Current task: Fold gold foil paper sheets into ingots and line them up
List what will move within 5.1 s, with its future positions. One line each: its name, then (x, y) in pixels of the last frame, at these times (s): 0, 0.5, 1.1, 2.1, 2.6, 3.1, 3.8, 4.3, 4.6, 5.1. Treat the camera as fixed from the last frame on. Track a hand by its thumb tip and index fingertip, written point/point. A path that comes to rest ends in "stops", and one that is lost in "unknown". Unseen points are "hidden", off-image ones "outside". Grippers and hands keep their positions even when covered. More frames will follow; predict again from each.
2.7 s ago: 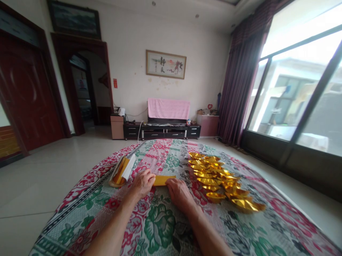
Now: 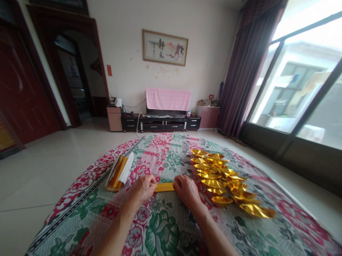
left hand: (154, 184)/(154, 185) (154, 184)/(155, 184) (154, 184)/(155, 183) (153, 185)/(155, 187) (157, 186)/(154, 187) (157, 188)/(153, 187) (158, 189)/(155, 185) (162, 188)/(161, 189) (166, 187)/(161, 188) (158, 190)/(155, 190)

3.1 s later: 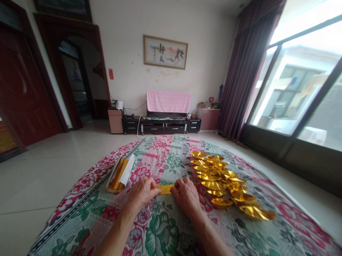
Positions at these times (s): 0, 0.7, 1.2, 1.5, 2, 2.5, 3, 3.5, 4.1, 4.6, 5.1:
gold foil paper sheet: (165, 189) (165, 190) (166, 188) (166, 188) (164, 189) (161, 190) (163, 190) (167, 195) (169, 196) (168, 187) (167, 184)
left hand: (158, 190)/(153, 188) (158, 191)/(156, 187) (162, 190)/(161, 190) (166, 189)/(161, 189) (158, 192)/(155, 191) (153, 193)/(150, 193) (149, 194)/(150, 192) (163, 192)/(161, 189) (161, 202)/(161, 196) (159, 184)/(161, 185) (159, 183)/(161, 184)

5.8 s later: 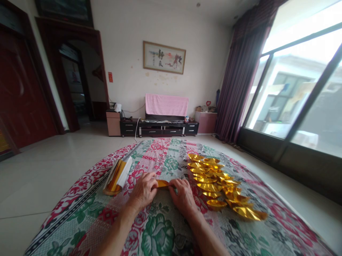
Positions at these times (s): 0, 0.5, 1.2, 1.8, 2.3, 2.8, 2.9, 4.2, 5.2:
left hand: (154, 187)/(157, 188) (153, 189)/(156, 191) (155, 191)/(155, 196) (157, 188)/(155, 192) stops
right hand: (172, 187)/(169, 187) (169, 194)/(166, 193) (172, 192)/(170, 197) (171, 189)/(173, 192) (173, 189)/(172, 193) (173, 188)/(172, 191) (173, 187)/(172, 191) (173, 188)/(173, 191) (172, 187)/(170, 188)

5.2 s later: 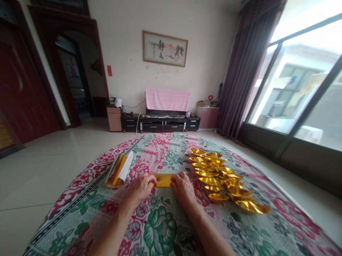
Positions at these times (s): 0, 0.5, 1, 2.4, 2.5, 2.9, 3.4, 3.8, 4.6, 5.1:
left hand: (152, 182)/(155, 184) (153, 182)/(156, 184) (152, 181)/(156, 184) (158, 182)/(155, 184) (162, 183)/(156, 184) (158, 184)/(155, 184) (149, 183)/(152, 182) (147, 176)/(150, 175) (153, 175)/(154, 175) (149, 176)/(152, 174)
right hand: (174, 181)/(172, 182) (173, 182)/(171, 184) (171, 184)/(171, 184) (174, 184)/(173, 186) (174, 184)/(173, 186) (174, 184)/(173, 187) (174, 184)/(173, 186) (174, 184)/(173, 186) (179, 178)/(178, 171) (173, 183)/(170, 182)

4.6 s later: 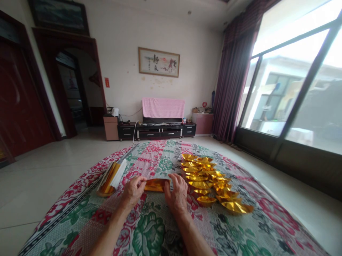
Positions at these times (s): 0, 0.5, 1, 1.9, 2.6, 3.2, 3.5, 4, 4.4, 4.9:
gold foil paper sheet: (156, 185) (155, 180) (152, 183) (155, 190) (159, 192) (156, 187) (154, 186) (153, 189) (153, 188) (157, 192)
left hand: (145, 182)/(146, 181) (141, 183)/(144, 180) (144, 183)/(145, 177) (150, 188)/(150, 187) (152, 192)/(159, 189) (150, 192)/(157, 180) (148, 192)/(156, 180) (145, 190)/(154, 182) (150, 186)/(156, 182) (156, 193)/(159, 190)
right hand: (169, 183)/(169, 176) (164, 188)/(161, 187) (155, 197)/(151, 198) (165, 187)/(162, 183) (167, 185)/(163, 181) (160, 191)/(155, 190) (156, 194)/(154, 193) (156, 194)/(152, 192) (156, 195)/(153, 193) (161, 186)/(156, 186)

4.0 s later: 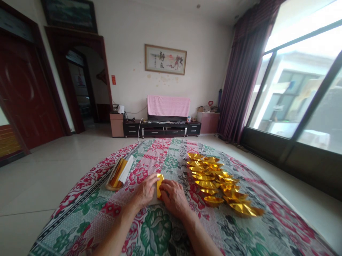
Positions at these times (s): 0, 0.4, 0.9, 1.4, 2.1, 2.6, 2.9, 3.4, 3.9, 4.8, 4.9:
left hand: (151, 187)/(161, 179) (156, 182)/(163, 179) (162, 190)/(166, 187) (164, 194)/(165, 186) (165, 196)/(166, 187) (164, 196)/(165, 185) (164, 195)/(164, 175) (164, 196)/(164, 175) (164, 196)/(164, 176) (162, 196)/(164, 189) (160, 195)/(163, 191)
right hand: (163, 191)/(159, 189) (163, 192)/(159, 190) (167, 184)/(163, 183) (166, 178)/(164, 178) (166, 181)/(161, 180) (164, 181)/(162, 180) (163, 188)/(160, 179) (163, 177)/(162, 177) (169, 173)/(165, 171) (168, 191)/(164, 192) (168, 191)/(164, 193)

